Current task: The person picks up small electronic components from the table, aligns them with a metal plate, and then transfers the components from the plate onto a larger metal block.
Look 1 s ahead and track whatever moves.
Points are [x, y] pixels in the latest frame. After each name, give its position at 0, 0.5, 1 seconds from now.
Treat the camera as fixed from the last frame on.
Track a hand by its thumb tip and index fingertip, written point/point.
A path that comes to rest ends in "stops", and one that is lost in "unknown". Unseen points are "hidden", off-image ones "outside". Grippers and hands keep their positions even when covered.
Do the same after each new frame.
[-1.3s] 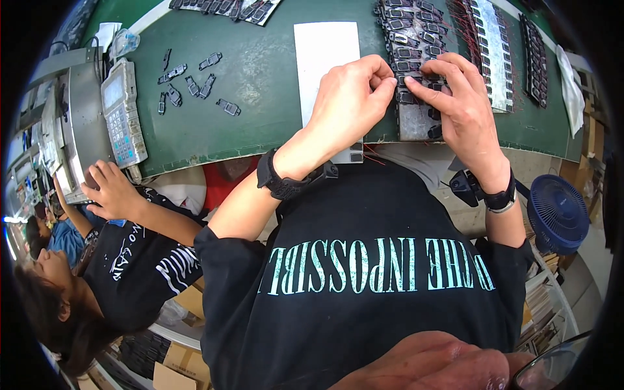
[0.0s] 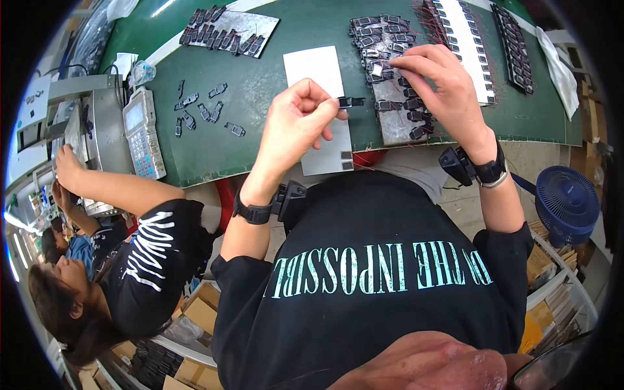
small black electronic component: [350, 101] [365, 77] [378, 78]
left hand: [337, 98]/[335, 102] [369, 85]/[360, 80] [372, 78]/[365, 79]
right hand: [412, 71]/[402, 58] [392, 70]/[382, 63] [388, 64]/[380, 55]

